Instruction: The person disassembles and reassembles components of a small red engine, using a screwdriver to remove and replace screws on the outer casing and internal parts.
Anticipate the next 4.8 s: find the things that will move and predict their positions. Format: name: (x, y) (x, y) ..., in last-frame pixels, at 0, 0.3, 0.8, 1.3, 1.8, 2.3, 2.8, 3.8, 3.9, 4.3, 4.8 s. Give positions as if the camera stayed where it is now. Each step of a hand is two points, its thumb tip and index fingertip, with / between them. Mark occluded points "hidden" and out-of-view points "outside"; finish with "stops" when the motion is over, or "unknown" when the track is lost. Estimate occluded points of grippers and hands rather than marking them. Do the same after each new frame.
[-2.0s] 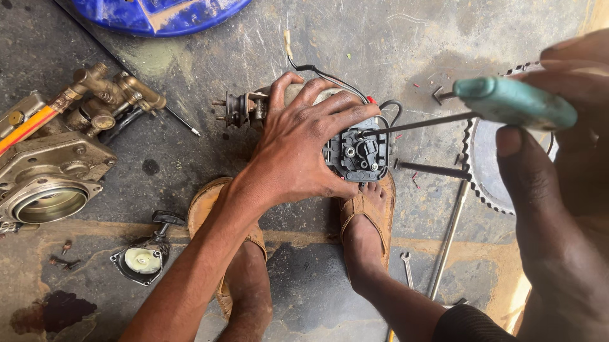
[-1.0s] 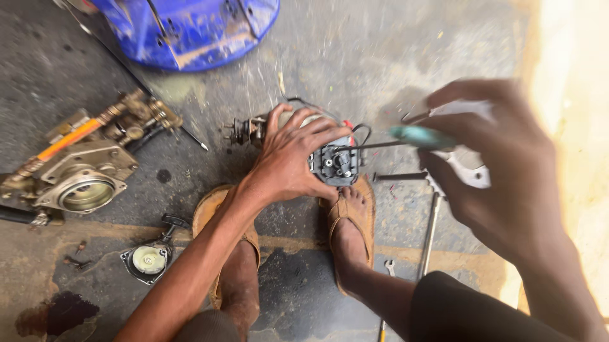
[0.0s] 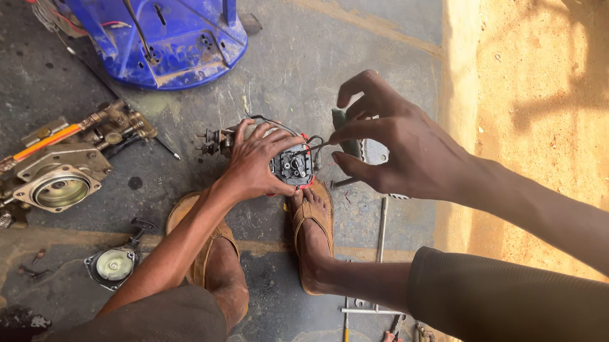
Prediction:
right hand: (344, 149)/(329, 137) (345, 142)/(325, 133) (343, 139)/(325, 128) (346, 139)/(327, 132) (349, 144)/(328, 133) (355, 144)/(326, 130) (358, 142)/(329, 122) (361, 141)/(337, 115) (362, 138)/(338, 122) (359, 141)/(334, 117) (353, 154)/(338, 134)

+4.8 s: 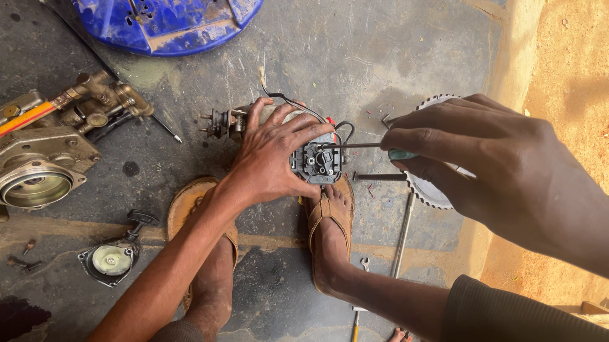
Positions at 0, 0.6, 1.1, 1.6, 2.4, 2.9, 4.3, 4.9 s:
green T-handle screwdriver: (398, 151) (401, 147) (403, 140) (396, 152) (389, 173) (381, 162) (395, 175) (394, 155)
right hand: (406, 171)/(391, 143) (403, 159)/(389, 131) (400, 155)/(389, 127) (394, 174)/(384, 137) (405, 202)/(368, 177) (402, 199)/(369, 178) (413, 183)/(387, 157) (412, 196)/(375, 170)

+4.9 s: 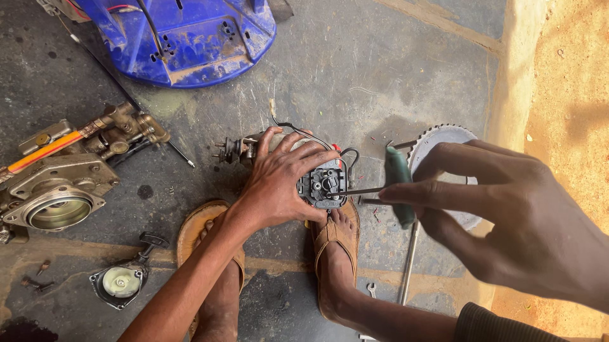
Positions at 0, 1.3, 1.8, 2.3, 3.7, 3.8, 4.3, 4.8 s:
green T-handle screwdriver: (397, 185) (396, 206) (390, 202) (397, 200) (404, 190) (396, 189) (408, 194) (403, 190)
right hand: (414, 223)/(380, 198) (421, 219)/(395, 187) (415, 217)/(390, 190) (416, 216)/(392, 183) (414, 220)/(384, 192) (414, 222)/(385, 184) (423, 224)/(390, 199) (415, 226)/(386, 197)

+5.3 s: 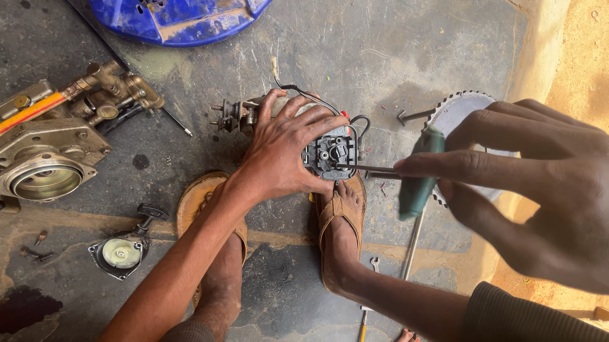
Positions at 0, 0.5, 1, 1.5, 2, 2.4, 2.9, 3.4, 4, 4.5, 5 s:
green T-handle screwdriver: (419, 172) (424, 151) (455, 166) (512, 133) (445, 212) (395, 239) hidden hidden (398, 219) stops
carburetor with black air filter base: (333, 154) (332, 152) (335, 149) (344, 140) (344, 133) (344, 125) (303, 68) (333, 40) (361, 148) (373, 159) (387, 150)
small engine with red cover: (294, 125) (294, 125) (295, 123) (302, 121) (301, 119) (301, 115) (314, 103) stops
left hand: (328, 197)/(346, 122) (330, 196)/(345, 122) (335, 194)/(345, 116) (336, 188)/(349, 110) (337, 185)/(345, 107) (343, 176)/(345, 96) (304, 105)/(305, 49) (318, 90)/(319, 37) (287, 168)/(309, 129) (312, 197)/(317, 146) (353, 174)/(347, 163)
right hand: (438, 200)/(400, 168) (434, 184)/(405, 164) (456, 181)/(426, 151) (490, 179)/(485, 146) (446, 224)/(442, 215) (404, 237)/(400, 234) (364, 209)/(362, 198) (353, 199)/(351, 186) (354, 160)/(347, 130) (367, 172)/(356, 137) (363, 210)/(363, 146)

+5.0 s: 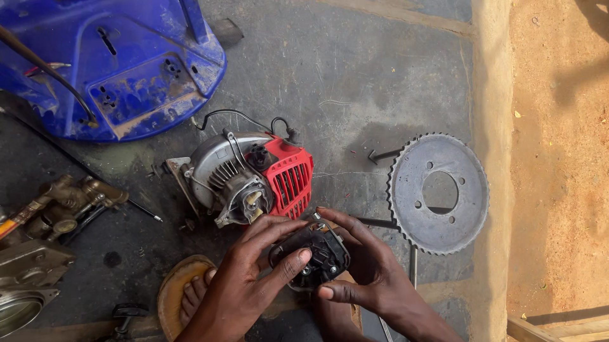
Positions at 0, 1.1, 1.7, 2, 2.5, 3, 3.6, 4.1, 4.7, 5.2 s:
carburetor with black air filter base: (312, 256) (312, 266) (407, 260) (406, 261) (403, 263) (412, 261) stops
small engine with red cover: (249, 181) (249, 181) (249, 181) (256, 178) (259, 179) (259, 186) (275, 209) (280, 212) (272, 247) (262, 253)
left hand: (306, 252)/(307, 229) (303, 276)/(305, 250) (249, 219)/(239, 175) (273, 190)/(235, 120) (271, 187)/(252, 120) (259, 213)/(260, 140) (269, 258)/(275, 181) (259, 272)/(255, 169) (238, 285)/(218, 204) (259, 289)/(206, 215)
right hand: (319, 295)/(319, 211) (325, 289)/(312, 235) (415, 274)/(414, 258) (410, 276)/(410, 263) (384, 272)/(399, 249) (361, 248)/(360, 237) (307, 250)/(308, 196) (310, 254)/(321, 179) (306, 272)/(309, 211) (296, 279)/(301, 218)

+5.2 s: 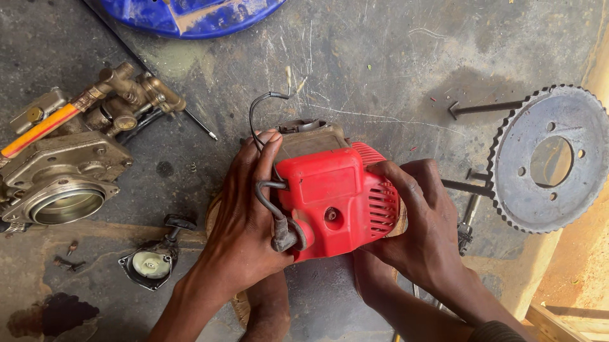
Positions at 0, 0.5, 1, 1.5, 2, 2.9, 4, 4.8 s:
green T-handle screwdriver: (415, 236) (415, 236) (415, 236) (415, 236) (415, 236) (415, 236) (424, 215) outside
small engine with red cover: (322, 195) (321, 190) (323, 181) (304, 167) (314, 154) (347, 118) (356, 108) (358, 111)
left hand: (307, 232)/(269, 138) (311, 237)/(266, 135) (295, 226)/(308, 107) (254, 143)/(343, 94) (289, 120)/(361, 96) (376, 162)/(351, 61) (397, 171)/(363, 64) (401, 173)/(367, 69)
right hand: (350, 231)/(377, 164) (349, 232)/(375, 159) (333, 243)/(380, 177) (326, 235)/(376, 165) (334, 195)/(355, 112) (361, 170)/(422, 103) (415, 207)/(417, 198) (596, 189)/(557, 191)

